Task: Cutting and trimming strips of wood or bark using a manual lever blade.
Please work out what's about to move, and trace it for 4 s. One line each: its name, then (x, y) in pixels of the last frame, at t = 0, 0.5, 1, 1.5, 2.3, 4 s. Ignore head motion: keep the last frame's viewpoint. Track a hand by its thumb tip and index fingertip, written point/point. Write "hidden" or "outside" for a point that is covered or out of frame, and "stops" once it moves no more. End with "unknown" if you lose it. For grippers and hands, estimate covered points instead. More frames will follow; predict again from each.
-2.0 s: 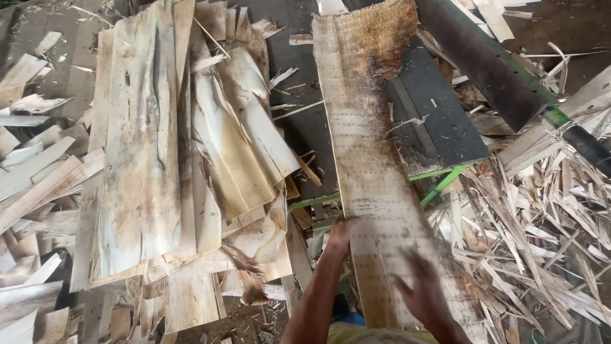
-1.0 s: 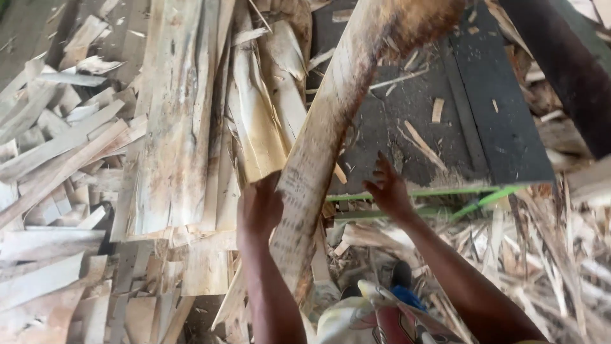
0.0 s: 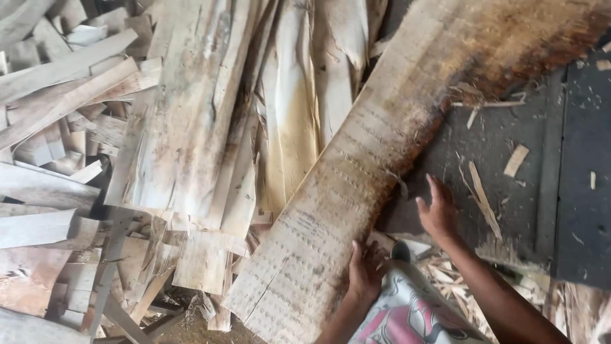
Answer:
large pale wood veneer sheet: (368, 158) (335, 168) (293, 159) (257, 51) (433, 86) (490, 150)
left hand: (356, 244)/(374, 243) (319, 281)/(318, 271) (250, 274)/(190, 301) (261, 157)/(211, 131) (387, 153)/(373, 157) (397, 265)/(398, 258)
right hand: (417, 198)/(429, 174) (414, 148)/(421, 126) (382, 113)/(377, 108) (277, 22)/(304, 38) (454, 68)/(497, 33) unknown

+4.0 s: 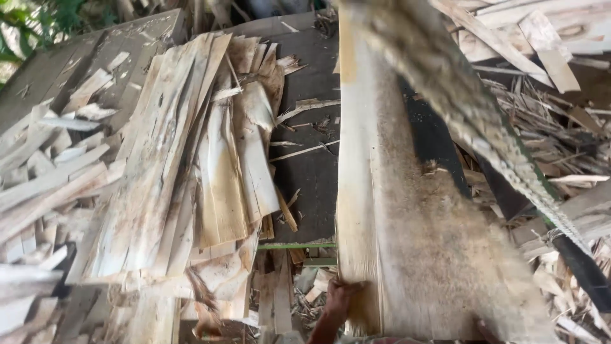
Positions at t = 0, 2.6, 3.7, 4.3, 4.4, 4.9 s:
large pale wood veneer sheet: (391, 172) (437, 188) (428, 164) (424, 174) (420, 169) (420, 165)
green lever blade with black handle: (501, 177) (513, 126) (510, 128) (503, 136) (506, 133) (478, 151)
left hand: (354, 286)/(360, 282) outside/(416, 339) outside (411, 297)/(421, 298) (411, 300)/(414, 297) (415, 277)/(413, 276)

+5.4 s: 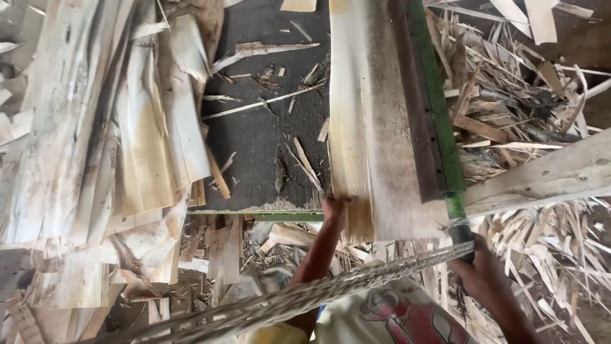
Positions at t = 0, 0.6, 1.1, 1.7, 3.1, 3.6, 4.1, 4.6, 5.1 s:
large pale wood veneer sheet: (372, 110) (367, 115) (365, 110) (366, 102) (343, 113) (342, 99) (338, 93) (339, 82) (331, 94)
green lever blade with black handle: (432, 119) (424, 128) (440, 114) (436, 114) (448, 101) stops
brown jagged bark offcut: hidden hidden hidden hidden (457, 160) (419, 162) (430, 137) (516, 85) outside
left hand: (352, 198)/(347, 201) (353, 190)/(349, 193) (345, 180)/(341, 181) (348, 156)/(343, 158) (384, 175)/(364, 157) (375, 175)/(359, 160) (369, 175)/(353, 161) (375, 170)/(361, 155) (379, 170)/(359, 154)
right hand: (446, 251)/(461, 237) (440, 255)/(449, 239) (460, 248)/(473, 226) (462, 243)/(469, 229) (440, 238)/(428, 234) (410, 194)/(401, 192) (425, 166)/(425, 169) (528, 126)/(524, 143) (381, 79)/(375, 44)

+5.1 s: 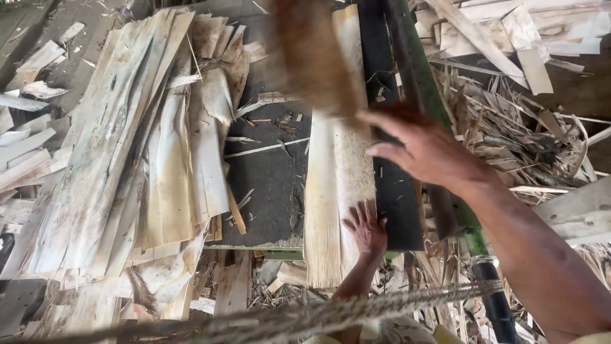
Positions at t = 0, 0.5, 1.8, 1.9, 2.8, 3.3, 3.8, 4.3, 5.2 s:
large pale wood veneer sheet: (339, 143) (334, 130) (385, 170) (380, 169) (377, 170) (388, 148) (406, 157) (372, 170) (389, 176)
brown jagged bark offcut: (310, 57) (249, 148) stops
small dark bark sliver: hidden hidden hidden hidden hidden (377, 69) (395, 72) (396, 289) hidden
left hand: (384, 218)/(365, 201) (364, 216)/(358, 191) (352, 240)/(357, 242) (356, 241)/(357, 240) (351, 235)/(348, 222) (346, 275)/(343, 259) (349, 278)/(349, 259) (342, 255)/(336, 242) (368, 275)/(367, 278)
right hand: (382, 142)/(377, 110) (505, 255)/(501, 245) (432, 299)/(445, 316) (434, 302)/(445, 320) (407, 292)/(425, 267) (357, 113)/(377, 84) (385, 93)/(382, 95) (419, 321)/(417, 312) (474, 305)/(477, 288)

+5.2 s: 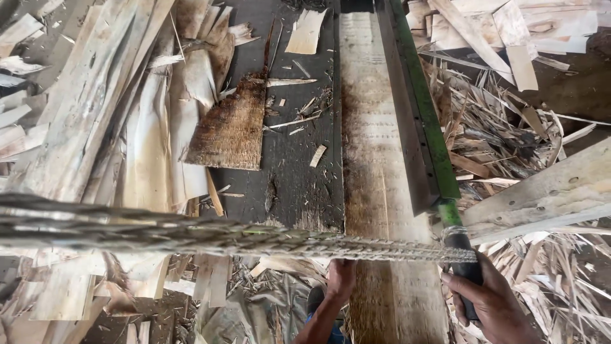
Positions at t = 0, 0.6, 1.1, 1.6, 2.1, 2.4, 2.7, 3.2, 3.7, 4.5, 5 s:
large pale wood veneer sheet: (377, 162) (383, 151) (381, 153) (371, 158) (378, 141) (381, 141) (380, 138) (381, 140) (423, 139) (451, 140) (451, 140)
green lever blade with black handle: (425, 129) (415, 131) (408, 146) (399, 156) (411, 157) (410, 158) (410, 156) (410, 159) (407, 161) (419, 170) (429, 158)
long narrow wood strip: hidden hidden hidden hidden hidden hidden hidden hidden (380, 150) (364, 168) (361, 159)
left hand: (353, 258)/(353, 261) (369, 225)/(360, 209) (376, 223)/(375, 217) (363, 219)/(364, 208) (375, 186)/(366, 173) (384, 177)/(375, 161) (378, 180)/(364, 157) (380, 175)/(369, 155) (372, 174)/(367, 168) (364, 182)/(361, 176) (349, 175)/(368, 176)
right hand: (447, 278)/(451, 264) (426, 274)/(437, 261) (419, 280)/(435, 263) (401, 275)/(412, 261) (422, 276)/(433, 256) (422, 274)/(431, 258) (420, 270)/(430, 260) (424, 274)/(436, 259) (416, 279)/(426, 262) (432, 276)/(446, 258) (442, 275)/(453, 259)

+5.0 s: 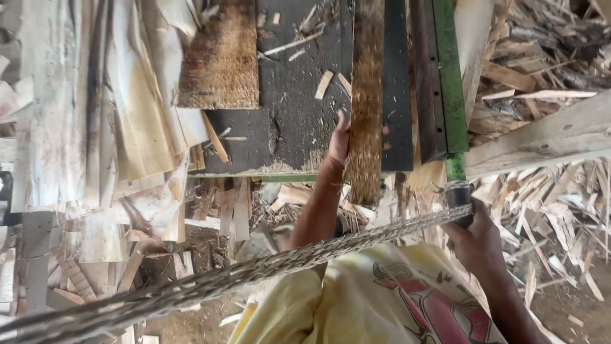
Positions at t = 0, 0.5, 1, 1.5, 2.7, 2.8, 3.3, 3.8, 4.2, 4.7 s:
large pale wood veneer sheet: (473, 57) (473, 57) (473, 57) (473, 57) (475, 64) (493, 60) (538, 16) (395, 29) (337, 93) (339, 86)
long narrow wood strip: (367, 91) (369, 76) (289, 69) (251, 111) (212, 91) stops
left hand: (349, 114)/(372, 112) (365, 141)/(365, 144) (291, 159)/(293, 156) (338, 168)/(311, 146) (294, 191)/(283, 179) (307, 185)/(297, 173) (417, 107)/(396, 78) (372, 74)/(372, 56) (328, 167)/(324, 165) (358, 144)/(341, 128)
right hand: (446, 221)/(461, 203) (443, 226)/(457, 212) (452, 222)/(468, 209) (452, 210)/(446, 200) (472, 177)/(473, 172) (477, 187)/(481, 179) (535, 170)/(534, 163) (449, 164)/(442, 155) (477, 206)/(462, 203) (377, 207)/(378, 190)

